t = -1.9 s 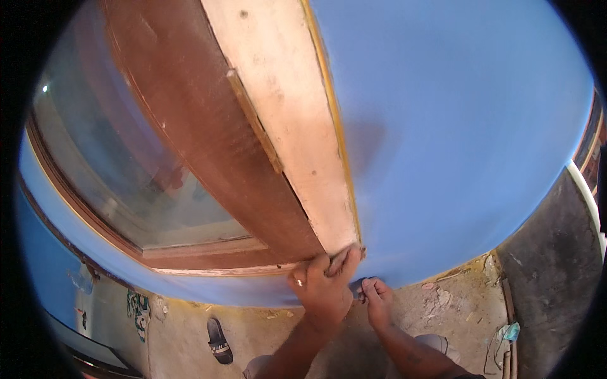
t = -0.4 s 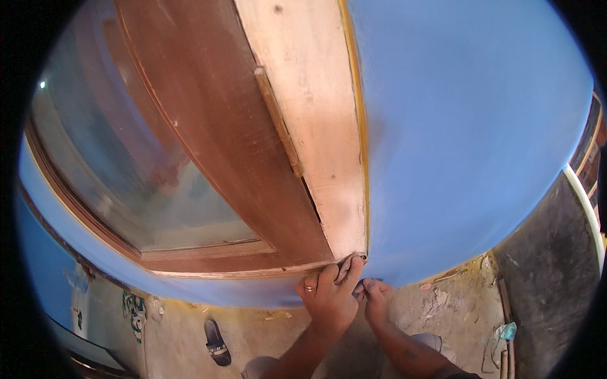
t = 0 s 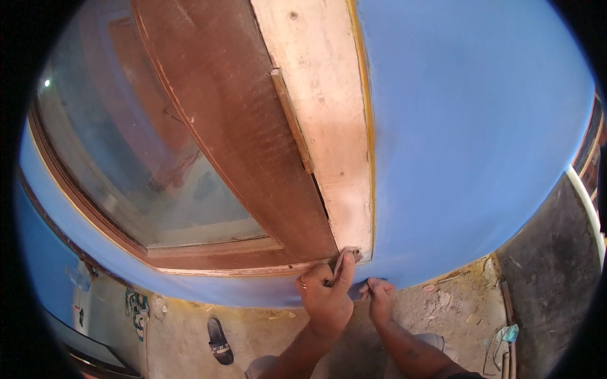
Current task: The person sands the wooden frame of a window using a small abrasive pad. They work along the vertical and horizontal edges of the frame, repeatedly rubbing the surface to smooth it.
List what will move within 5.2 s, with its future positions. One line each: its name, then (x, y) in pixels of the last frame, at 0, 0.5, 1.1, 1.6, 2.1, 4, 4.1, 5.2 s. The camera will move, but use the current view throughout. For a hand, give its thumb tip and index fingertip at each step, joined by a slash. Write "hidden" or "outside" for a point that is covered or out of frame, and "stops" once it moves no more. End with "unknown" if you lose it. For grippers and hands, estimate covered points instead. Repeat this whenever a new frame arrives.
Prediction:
folded brown sandpaper: (347, 258) (336, 231) (341, 253) (338, 246) (341, 213) (331, 209) (330, 207) (336, 236)
left hand: (348, 265)/(347, 261) (341, 239)/(335, 239) (346, 255)/(341, 241) (346, 256)/(336, 242) (339, 227)/(338, 222) (341, 230)/(334, 230) (341, 225)/(334, 226) (349, 236)/(356, 221)

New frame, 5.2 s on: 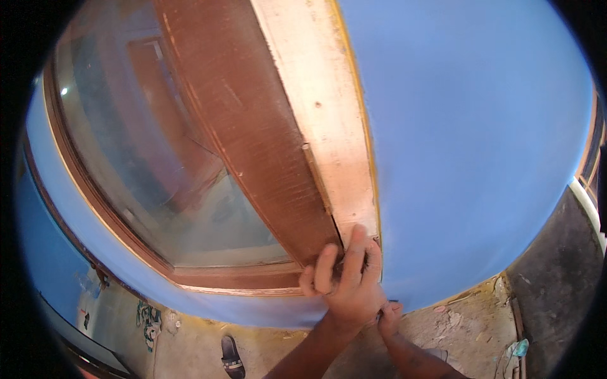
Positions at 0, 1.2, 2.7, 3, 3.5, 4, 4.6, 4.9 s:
folded brown sandpaper: (349, 260) (358, 210) (356, 186) (354, 188) (286, 70) (319, 105) (294, 112) (290, 110)
left hand: (360, 260)/(366, 247) (357, 247)/(346, 227) (271, 90)/(262, 68) (265, 89)/(258, 68) (266, 90)/(253, 69) (262, 91)/(251, 73) (254, 89)/(244, 74) (253, 93)/(242, 73)
right hand: (381, 300)/(372, 314) (369, 244)/(378, 220) (359, 178)/(368, 175) (362, 185)/(366, 182) (317, 89)/(320, 78) (350, 116)/(357, 107) (329, 135)/(315, 111) (324, 130)/(329, 122)

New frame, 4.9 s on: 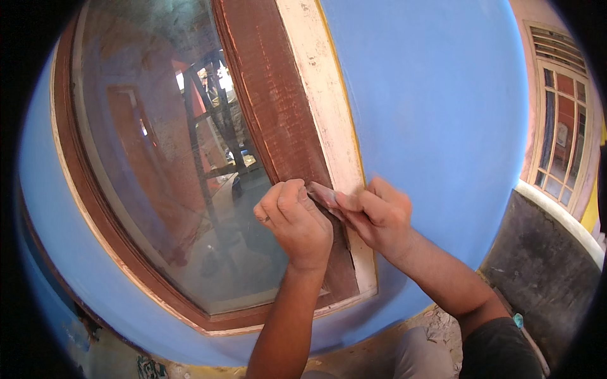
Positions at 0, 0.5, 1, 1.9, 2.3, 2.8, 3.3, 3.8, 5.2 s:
folded brown sandpaper: (323, 198) (326, 199) (345, 208) (352, 234) (350, 224) (343, 211) (347, 229) (358, 255) (359, 233)
left hand: (301, 189)/(298, 179) (300, 191)/(296, 183) (297, 192)/(297, 182) (301, 189)/(297, 181) (299, 189)/(297, 181) (298, 190)/(297, 178) (301, 190)/(299, 179) (302, 189)/(300, 179) (319, 197)/(318, 182)
right hand: (342, 208)/(347, 205) (340, 208)/(337, 197) (352, 210)/(358, 208) (350, 238)/(359, 238) (346, 223)/(356, 222) (349, 218)/(358, 221) (353, 237)/(360, 237) (359, 250)/(367, 253) (363, 228)/(372, 238)

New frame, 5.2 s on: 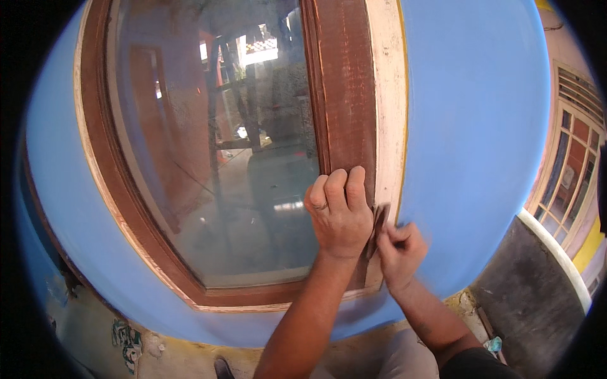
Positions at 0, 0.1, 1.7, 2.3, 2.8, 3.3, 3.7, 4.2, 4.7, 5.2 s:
folded brown sandpaper: (378, 226) (382, 235) (367, 219) (365, 215) (363, 207) (360, 210) (365, 230) (365, 235) (355, 199) (367, 226)
right hand: (383, 221)/(389, 232) (384, 228)/(390, 237) (368, 224)/(377, 223) (366, 220)/(375, 220) (369, 216)/(376, 218) (363, 221)/(373, 222) (364, 239)/(372, 239) (365, 241)/(371, 239) (360, 216)/(369, 217) (369, 234)/(375, 233)

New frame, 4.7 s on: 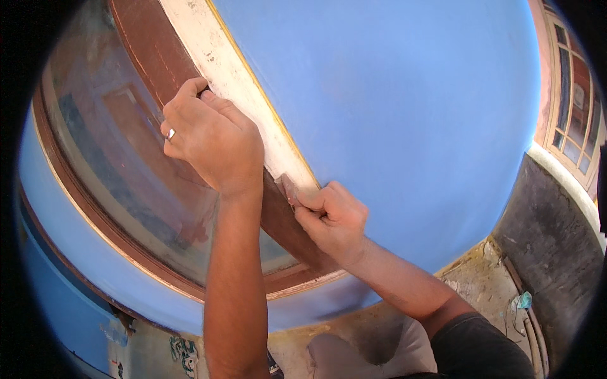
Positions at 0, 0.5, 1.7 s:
folded brown sandpaper: (288, 190) (309, 213) (288, 181)
left hand: (210, 97)/(199, 80) (212, 95)/(201, 78) (190, 113)/(186, 104)
right hand: (300, 204)/(307, 205) (316, 220)/(317, 220) (299, 188)/(302, 191)

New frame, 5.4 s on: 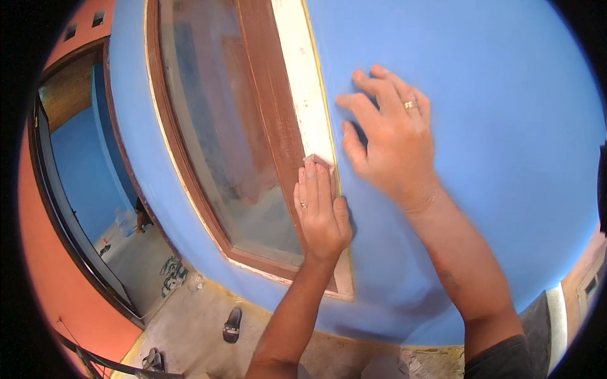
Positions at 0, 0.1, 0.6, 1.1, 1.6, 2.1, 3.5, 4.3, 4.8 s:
folded brown sandpaper: (318, 166) (318, 164) (325, 163) (325, 112) (326, 104) (341, 129) (329, 156) (320, 143) (328, 157)
left hand: (338, 195)/(318, 164) (337, 194)/(317, 164) (344, 184)/(328, 151) (332, 147)/(324, 114) (337, 143)/(323, 107) (347, 156)/(336, 122) (337, 159)/(327, 156) (326, 155)/(317, 139) (335, 166)/(316, 147)
right hand: (358, 122)/(350, 104) (358, 121)/(348, 102) (362, 119)/(352, 101) (370, 118)/(361, 103) (369, 117)/(357, 101) (366, 117)/(357, 103) (370, 117)/(363, 110) stops

